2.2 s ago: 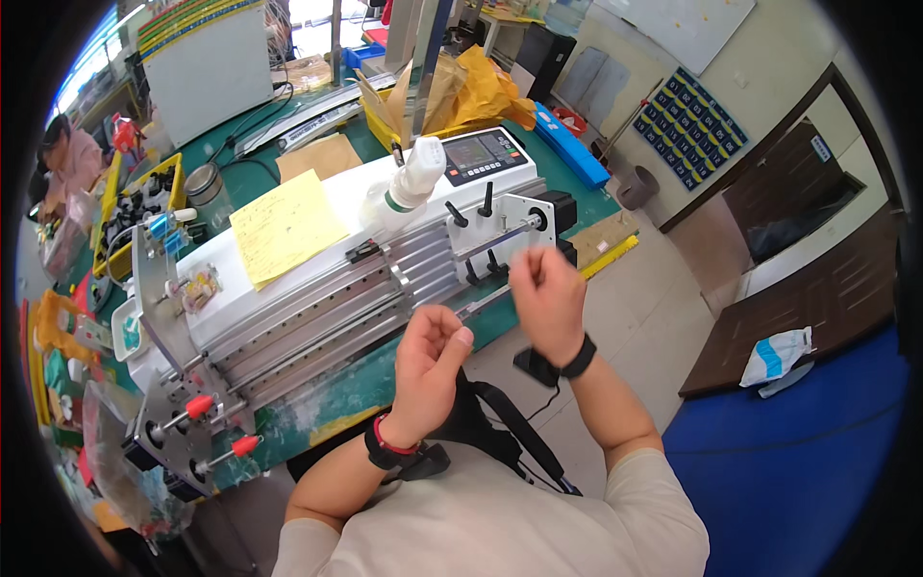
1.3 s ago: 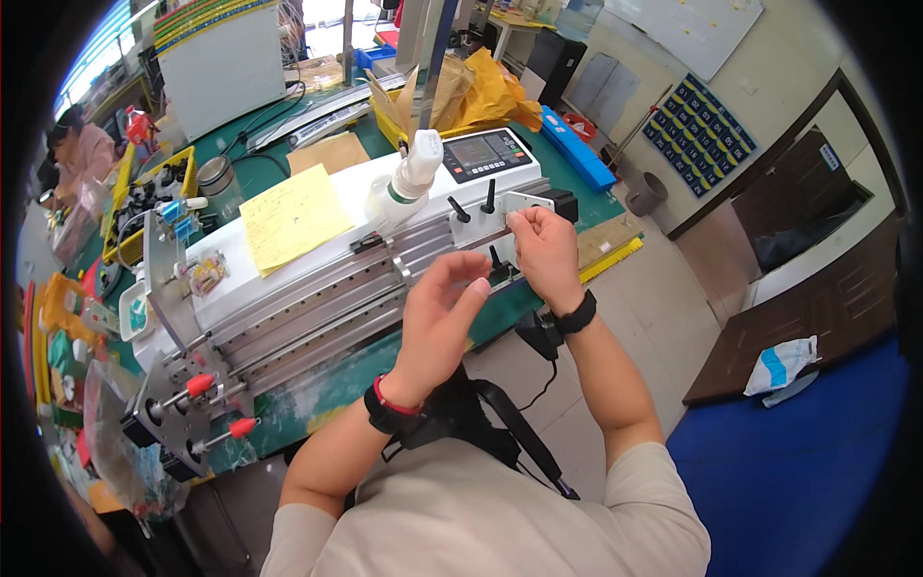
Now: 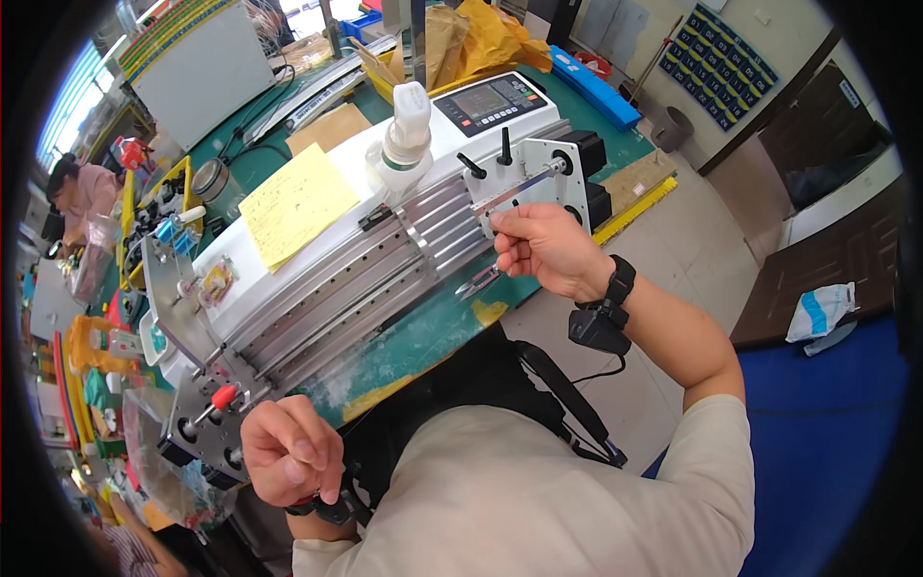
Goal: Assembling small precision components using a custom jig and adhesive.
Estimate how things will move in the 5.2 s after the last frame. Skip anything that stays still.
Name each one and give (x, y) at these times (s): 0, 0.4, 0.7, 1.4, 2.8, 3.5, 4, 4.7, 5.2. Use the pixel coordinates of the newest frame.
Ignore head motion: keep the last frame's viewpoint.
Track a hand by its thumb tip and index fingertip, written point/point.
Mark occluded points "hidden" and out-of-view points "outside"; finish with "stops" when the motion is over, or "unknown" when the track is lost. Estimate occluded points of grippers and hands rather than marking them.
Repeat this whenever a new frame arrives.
white glue bottle with needle tip: (410, 115) (410, 115) (410, 115) (410, 115) (410, 115) (410, 115) (410, 115) (548, 119) (299, 328)
left hand: (292, 465)/(299, 453) (288, 437)/(282, 450) (258, 390)/(245, 387) (251, 386)/(232, 381) (437, 429)/(424, 430) (422, 381)/(421, 374) (431, 401)/(432, 406) (372, 486)/(363, 483) (243, 395)/(217, 379)
right hand: (495, 213)/(501, 231) (471, 222)/(471, 243) (404, 372)/(404, 361) (262, 380)/(246, 376) (409, 376)/(415, 372) (411, 403)/(447, 393) (455, 324)/(471, 317) (560, 101)/(567, 70) (268, 344)/(269, 298)

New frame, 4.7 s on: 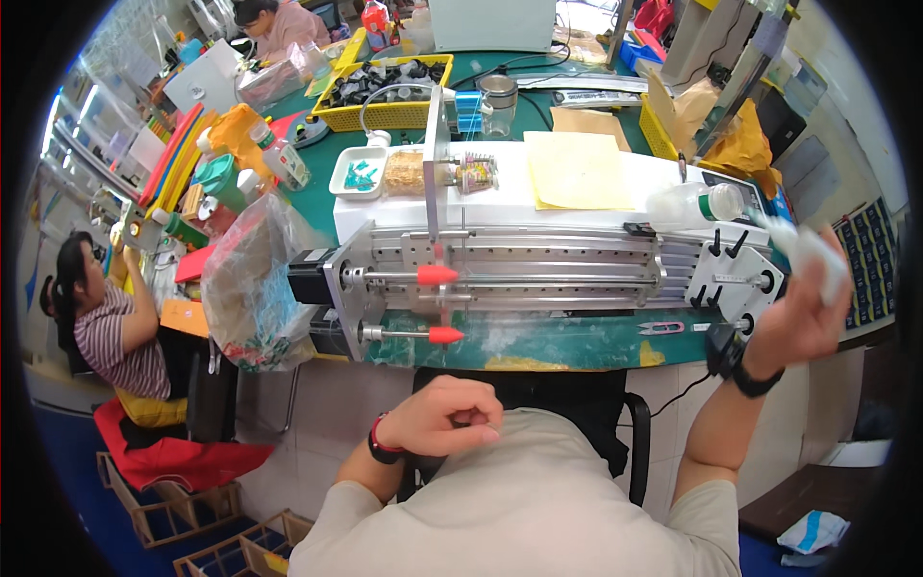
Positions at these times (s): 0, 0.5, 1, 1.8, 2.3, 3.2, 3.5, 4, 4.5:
white glue bottle with needle tip: (810, 257) (598, 269) (525, 246) (521, 248) (534, 324) (680, 307) (814, 202) (739, 199) (739, 199)
black craft knife: (596, 311) (596, 311) (596, 311) (596, 311) (596, 311) (596, 311) (596, 311) (596, 311) (563, 335)
left hand: (494, 436)/(489, 428) (441, 285)/(437, 255) (462, 322)/(455, 317) (455, 331)/(444, 324) (441, 348)/(435, 341) (472, 369)/(469, 367) (466, 337)/(466, 339) (464, 341)/(461, 328) (434, 336)/(468, 322)
right hand: (821, 253)/(824, 233) (577, 266)/(591, 232) (492, 249)/(504, 227) (484, 256)/(502, 229) (505, 327)/(515, 304) (659, 302)/(673, 270) (795, 179)/(797, 165) (591, 340)/(597, 326) (578, 357)/(574, 350)

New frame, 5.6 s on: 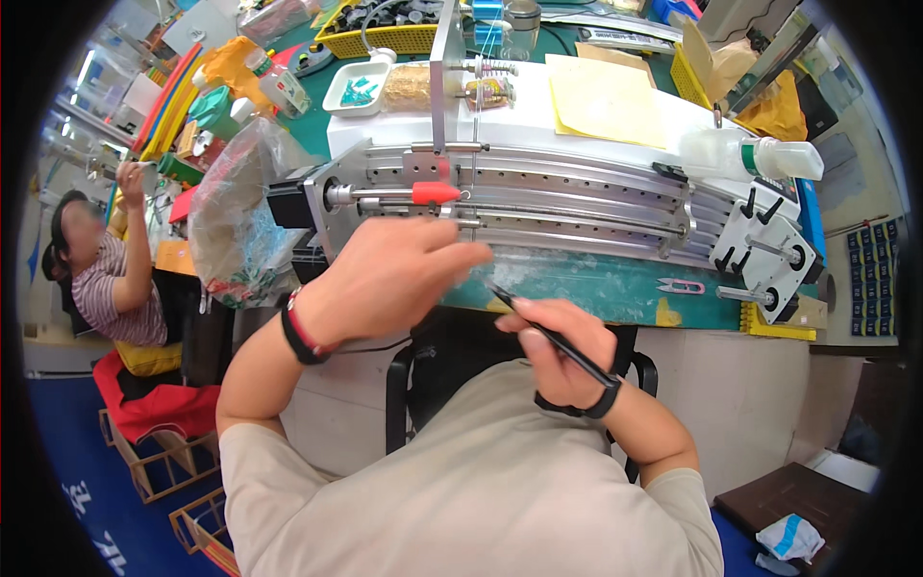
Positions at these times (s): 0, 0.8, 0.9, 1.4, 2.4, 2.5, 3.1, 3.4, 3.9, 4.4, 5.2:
black craft knife: (551, 335) (614, 289) (608, 283) (559, 250) (628, 268) stops
left hand: (443, 278)/(465, 263) (443, 258)/(465, 243) (443, 256)/(464, 242) (443, 197)/(460, 184) (477, 384)/(496, 368) (506, 392)/(521, 381) (541, 347)/(553, 334) (543, 347)/(555, 334) (553, 378)/(573, 365) (467, 408)/(480, 376) (722, 348)/(752, 321)
right hand: (523, 330)/(519, 303) (599, 295)/(586, 245) (590, 285)/(580, 237) (528, 241)/(520, 204) (739, 286)/(731, 299) (740, 276)/(736, 299) (746, 282)/(741, 294) (733, 305)/(725, 309) (710, 293)/(702, 295) (605, 347)/(600, 351) (775, 356)/(774, 358)

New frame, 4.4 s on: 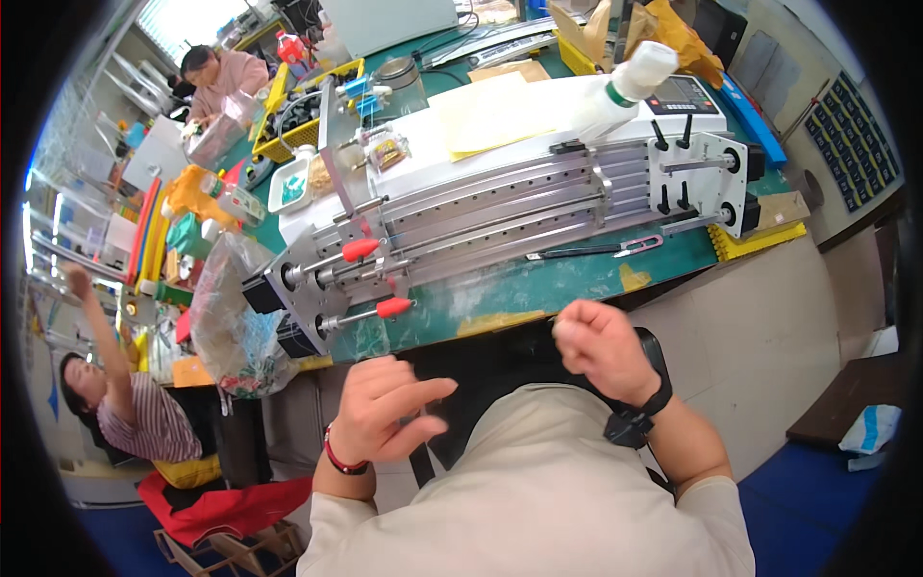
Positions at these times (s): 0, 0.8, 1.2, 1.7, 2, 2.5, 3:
left hand: (442, 422)/(443, 389) (705, 285)/(724, 245) (693, 299)/(706, 240) (693, 305)/(703, 241) (696, 302)/(707, 239) (687, 371)/(710, 359) (644, 337)/(652, 326)
right hand: (561, 328)/(560, 334) (770, 268)/(770, 271) (765, 267)/(767, 268) (752, 259)/(758, 258) (762, 251)/(768, 251) (681, 429)/(684, 429) (650, 340)/(657, 337)

